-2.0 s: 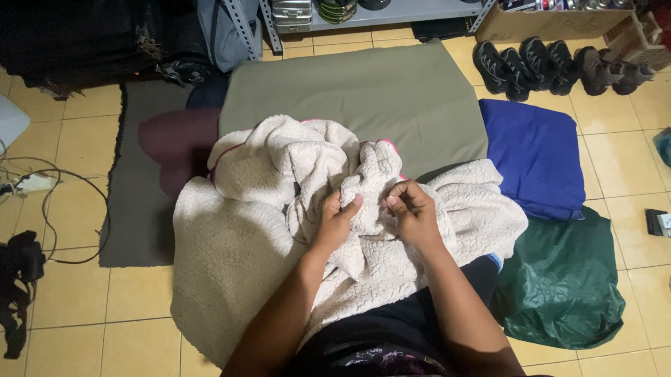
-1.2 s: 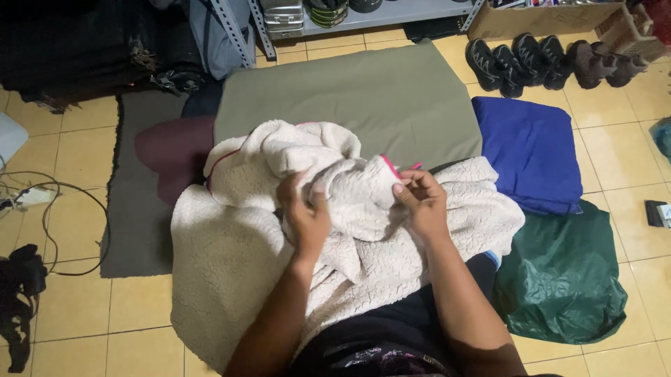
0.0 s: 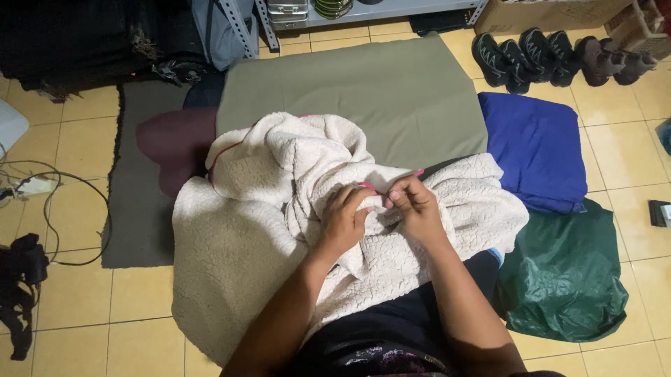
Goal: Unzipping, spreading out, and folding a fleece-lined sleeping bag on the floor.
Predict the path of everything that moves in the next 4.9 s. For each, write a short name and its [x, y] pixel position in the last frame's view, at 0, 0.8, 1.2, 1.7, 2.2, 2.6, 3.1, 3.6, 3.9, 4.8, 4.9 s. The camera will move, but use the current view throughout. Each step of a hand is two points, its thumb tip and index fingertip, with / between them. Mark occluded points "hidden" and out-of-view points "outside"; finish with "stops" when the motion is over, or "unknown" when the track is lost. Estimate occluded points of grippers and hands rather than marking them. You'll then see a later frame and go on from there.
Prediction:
cream fleece-lined sleeping bag: [330, 225] [339, 221] [340, 221] [339, 221] [342, 209] [343, 186] [343, 187] [343, 184] [344, 185] [340, 173] [341, 174]
left hand: [375, 205]/[378, 192] [360, 184]/[356, 170] [293, 159]/[285, 153] [297, 167]/[281, 157] [319, 181]/[288, 154] [343, 221]/[337, 187] [323, 209]/[320, 193] [271, 155]/[245, 137] [334, 255]/[324, 235] [279, 249]/[265, 214] [304, 271]/[291, 218]
right hand: [391, 192]/[390, 193] [414, 185]/[415, 182] [433, 179]/[430, 170] [410, 189]/[439, 157] [423, 128]/[452, 106] [364, 217]/[355, 202] [378, 238]/[375, 206] [433, 181]/[438, 168] [351, 258]/[347, 249] [458, 178]/[463, 169] [483, 171]/[483, 155]

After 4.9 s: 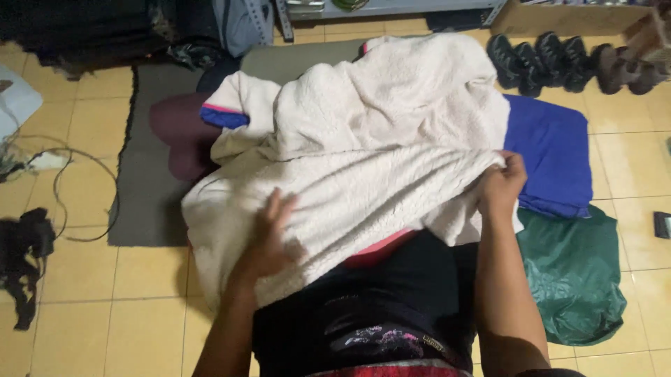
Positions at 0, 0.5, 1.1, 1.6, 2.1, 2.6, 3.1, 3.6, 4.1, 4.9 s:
cream fleece-lined sleeping bag: [351, 162] [358, 156] [361, 155] [369, 147] [374, 146] [374, 144] stops
left hand: [310, 255]/[299, 202] [336, 240]/[329, 245] [347, 254]/[345, 211] [331, 181]/[336, 184] [339, 178]/[353, 188] [349, 186]/[343, 183] [361, 194]/[361, 181] [365, 204]/[365, 188] [387, 213]/[388, 200] [375, 198]/[370, 179]
right hand: [493, 170]/[494, 154] [365, 235]/[358, 212] [392, 209]/[396, 188] [406, 199]/[400, 188] [378, 200]/[395, 176] [405, 195]/[404, 194] [396, 204]/[398, 196] [416, 194]/[429, 179] [395, 210]/[403, 202] [381, 236]/[389, 192]

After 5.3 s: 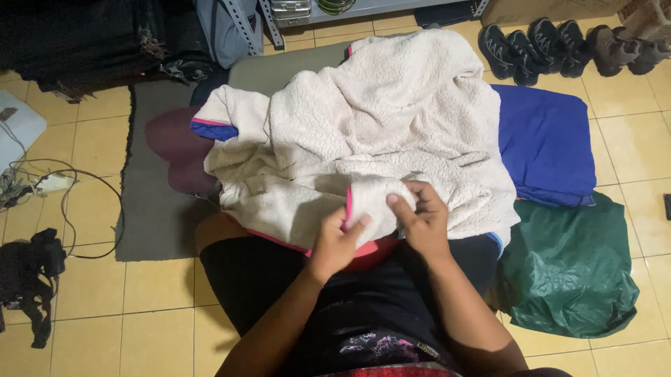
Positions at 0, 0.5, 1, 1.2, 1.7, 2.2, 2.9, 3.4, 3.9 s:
left hand: [371, 219]/[366, 209] [343, 197]/[355, 194] [353, 202]/[362, 199] [376, 237]/[359, 204] [333, 192]/[342, 199] [359, 211]/[355, 189] [331, 196]/[342, 201] [330, 192]/[341, 196] [354, 207]/[348, 191]
right hand: [391, 196]/[400, 186] [374, 221]/[391, 173] [377, 228]/[374, 196] [401, 194]/[405, 183] [376, 248]/[357, 222] [368, 214]/[377, 195] [377, 220]/[387, 202] [365, 206]/[378, 177] [380, 198]/[386, 188]

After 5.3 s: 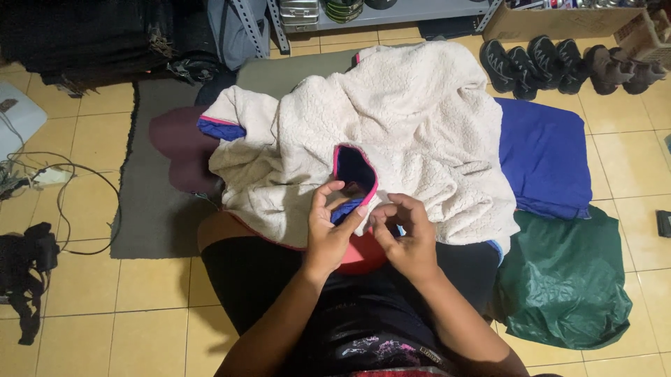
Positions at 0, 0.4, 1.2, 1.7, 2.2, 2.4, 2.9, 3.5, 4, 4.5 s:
cream fleece-lined sleeping bag: [363, 150] [363, 149] [364, 150] [360, 151] [362, 149] [360, 149] [356, 166] [325, 204] [331, 192] [324, 196]
left hand: [366, 208]/[343, 184] [370, 213]/[347, 187] [360, 202]/[343, 185] [218, 197]/[209, 188] [354, 235]/[341, 179] [336, 230]/[347, 211] [194, 218]/[193, 199] [60, 230]/[31, 227] [354, 190]/[357, 158] [335, 220]/[328, 220]
right hand: [375, 221]/[389, 195] [377, 218]/[400, 184] [393, 225]/[391, 209] [411, 231]/[414, 180] [384, 232]/[385, 224] [374, 250]/[378, 233] [425, 240]/[434, 205] [405, 231]/[399, 213] [366, 238]/[364, 235] [387, 187]/[399, 170]

